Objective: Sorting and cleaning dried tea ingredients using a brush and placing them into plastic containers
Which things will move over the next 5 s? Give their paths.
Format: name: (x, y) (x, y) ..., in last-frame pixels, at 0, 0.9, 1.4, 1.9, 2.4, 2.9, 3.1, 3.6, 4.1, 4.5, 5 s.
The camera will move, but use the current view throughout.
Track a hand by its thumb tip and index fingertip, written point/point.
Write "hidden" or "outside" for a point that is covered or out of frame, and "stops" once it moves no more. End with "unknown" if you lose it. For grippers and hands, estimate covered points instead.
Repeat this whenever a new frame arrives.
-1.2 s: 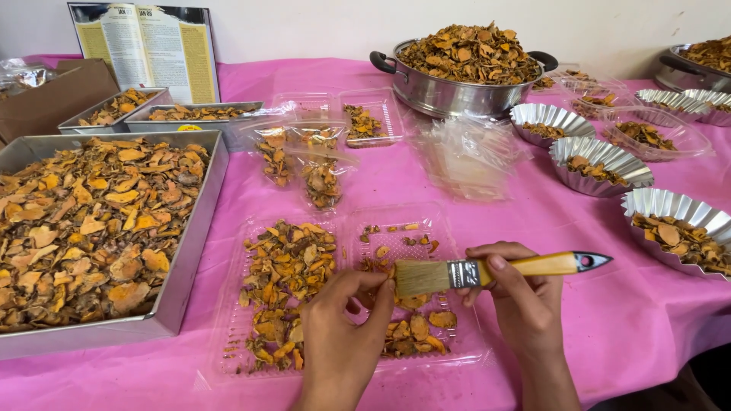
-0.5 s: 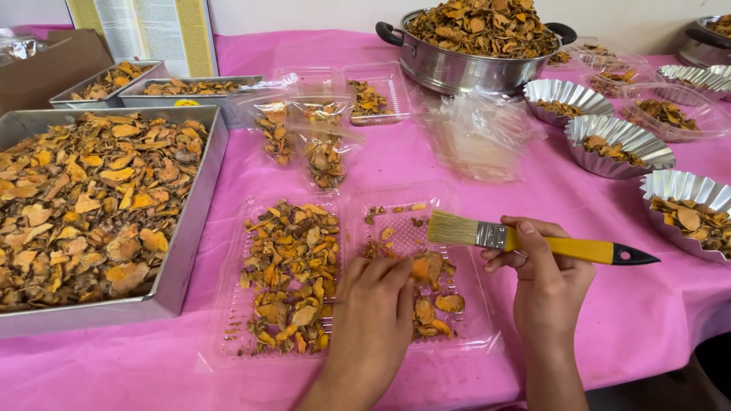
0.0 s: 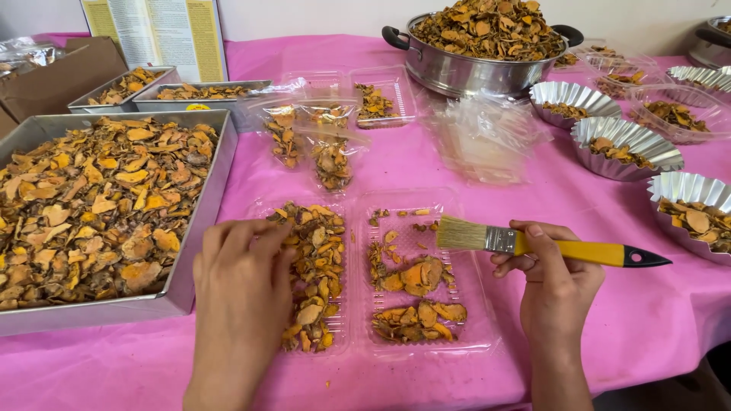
yellow-handled paintbrush: (551, 247) (546, 249) (537, 255) (529, 261) (530, 260) (535, 258) (532, 262) (539, 260) (540, 262) (541, 262) (554, 260)
dark brown dried root slice: hidden hidden (368, 240) (429, 264) (425, 264) (432, 273) (436, 263) (426, 265) (438, 273) (441, 276) (458, 286)
left hand: (289, 254)/(295, 226) (306, 244)/(307, 240) (373, 257)/(372, 234) (430, 275)/(433, 261) (415, 266)/(421, 261) (437, 283)/(438, 265) (436, 275)/(436, 259) (432, 275)/(435, 257) (437, 276)/(451, 257) (440, 279)/(452, 258) (450, 289)/(463, 268)
right hand: (531, 231)/(520, 235) (529, 236)/(519, 238) (530, 245)/(516, 247) (522, 252)/(506, 251) (527, 252)/(508, 250) (533, 249)/(513, 246) (530, 251)/(512, 245) (545, 252)/(520, 247) (550, 251)/(521, 249) (551, 250)/(521, 250) (557, 251)/(529, 252)

